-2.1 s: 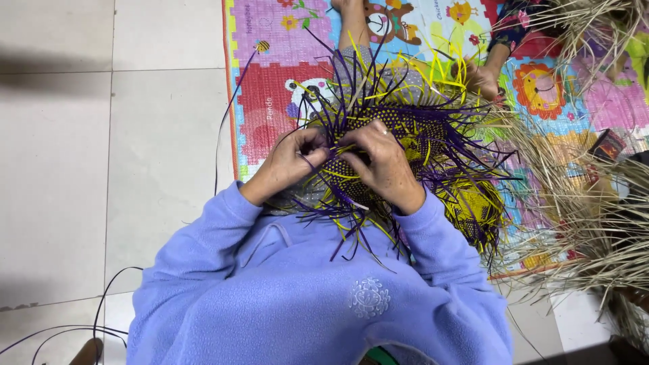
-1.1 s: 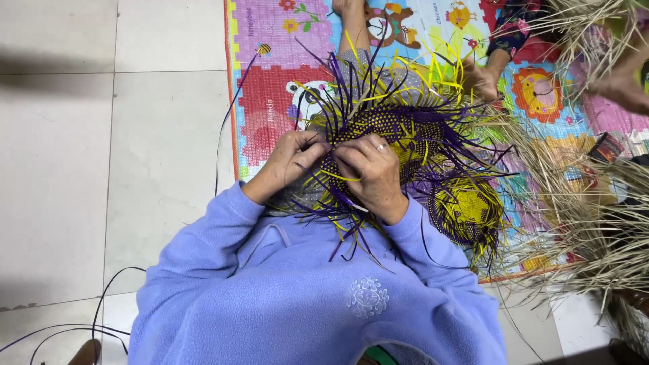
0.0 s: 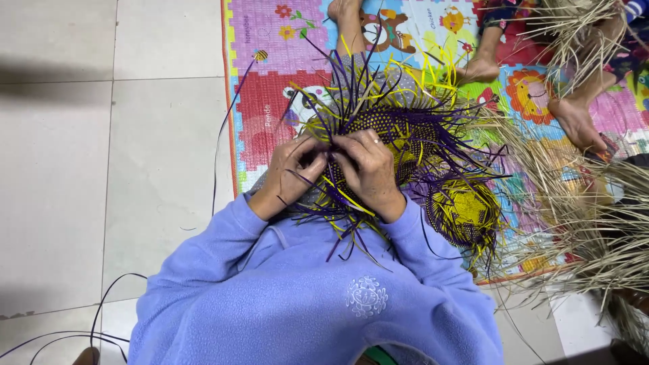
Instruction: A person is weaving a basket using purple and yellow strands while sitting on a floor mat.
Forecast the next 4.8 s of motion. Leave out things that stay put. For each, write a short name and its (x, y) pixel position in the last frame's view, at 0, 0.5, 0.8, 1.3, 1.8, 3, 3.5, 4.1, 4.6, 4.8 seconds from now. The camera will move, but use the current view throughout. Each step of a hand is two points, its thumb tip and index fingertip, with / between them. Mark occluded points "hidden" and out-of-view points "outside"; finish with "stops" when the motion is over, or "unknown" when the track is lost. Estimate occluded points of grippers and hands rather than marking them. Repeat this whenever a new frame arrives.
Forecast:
left hand: (327, 156)/(328, 153) (327, 155)/(326, 160) (324, 151)/(324, 156) (327, 158)/(326, 147) (328, 158)/(332, 151) (314, 174)/(318, 169) (314, 172)/(317, 169) (313, 167)/(316, 165) stops
right hand: (334, 150)/(333, 141) (342, 143)/(336, 142) (335, 174)/(333, 168) (332, 156)/(328, 143) (333, 164)/(334, 166) (328, 182)/(328, 175) (322, 162)/(319, 159) (324, 165)/(318, 164) (321, 177)/(319, 173) (322, 179)/(321, 173)

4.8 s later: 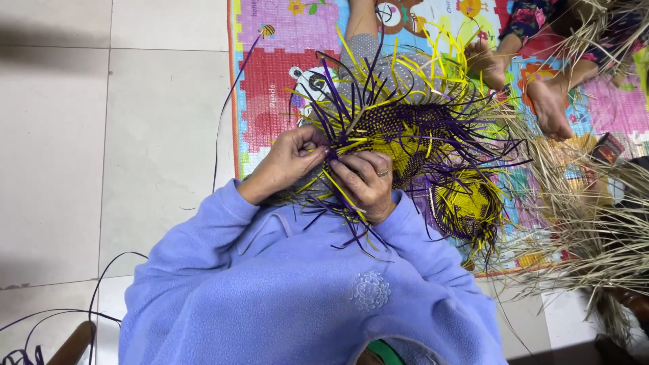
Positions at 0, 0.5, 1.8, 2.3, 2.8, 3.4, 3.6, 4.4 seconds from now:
right hand: (332, 169)/(331, 164) (334, 170)/(332, 159) (335, 168)/(333, 156) (337, 170)/(336, 161) (345, 163)/(345, 149) (339, 171)/(341, 153) (343, 169)/(342, 154) (338, 151)/(344, 151)

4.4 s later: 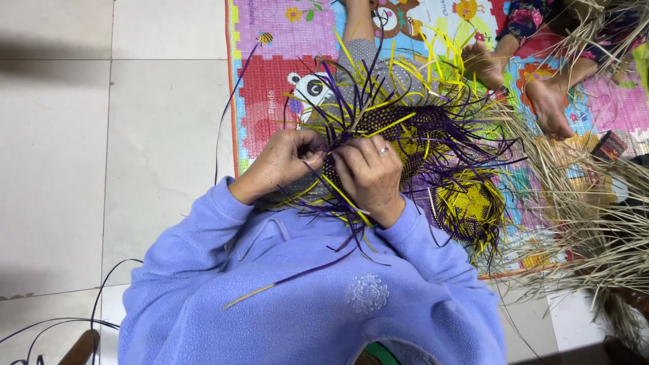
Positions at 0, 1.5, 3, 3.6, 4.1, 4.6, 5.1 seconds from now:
left hand: (323, 159)/(320, 157) (321, 154)/(320, 154) (324, 152)/(320, 153) (328, 156)/(325, 153) (326, 148)/(328, 152) (331, 156)/(330, 156) (333, 150)/(331, 148)
right hand: (333, 150)/(339, 150) (341, 176)/(338, 156) (335, 151)/(334, 150) (335, 149)/(334, 147) (338, 155)/(336, 155) (343, 157)/(339, 154) (344, 144)/(344, 140)

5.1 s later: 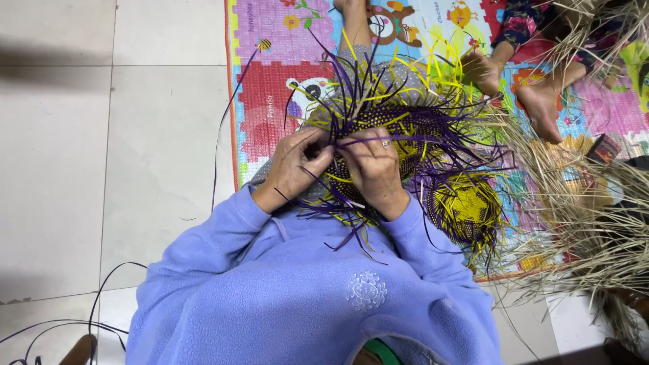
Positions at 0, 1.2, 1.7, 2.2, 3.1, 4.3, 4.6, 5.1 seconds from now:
left hand: (331, 151)/(328, 150) (333, 147)/(328, 141) (334, 147)/(336, 140) (320, 148)/(319, 154) (330, 165)/(327, 164) (320, 164)/(321, 164) (324, 162)/(322, 165) (318, 160)/(322, 160)
right hand: (341, 145)/(341, 141) (348, 151)/(338, 147) (344, 149)/(344, 142) (317, 185)/(308, 174) (332, 192)/(332, 181) (338, 168)/(335, 164) (329, 158)/(324, 148) (330, 148)/(325, 149)

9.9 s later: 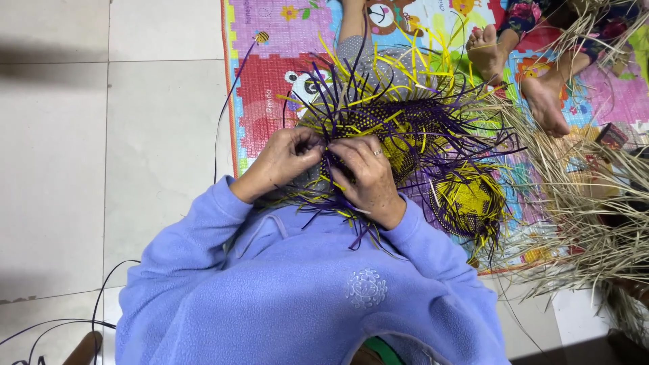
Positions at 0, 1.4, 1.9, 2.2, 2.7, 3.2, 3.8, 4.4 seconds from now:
large unfinished purple and yellow woven basket: (383, 145) (394, 147) (394, 141) (398, 143) (421, 154) (434, 158) (344, 127) (352, 141)
left hand: (321, 154)/(316, 154) (322, 152)/(322, 152) (307, 152)/(308, 148) (303, 155)/(303, 150) (345, 154)/(346, 149) (371, 141)/(371, 140) (275, 146)/(274, 140) (295, 144)/(294, 146)
right hand: (330, 163)/(327, 147) (372, 148)/(365, 142) (366, 167)/(363, 157) (361, 170)/(359, 163) (390, 148)/(391, 150) (391, 144)/(393, 141) (296, 145)/(296, 133) (302, 155)/(300, 146)

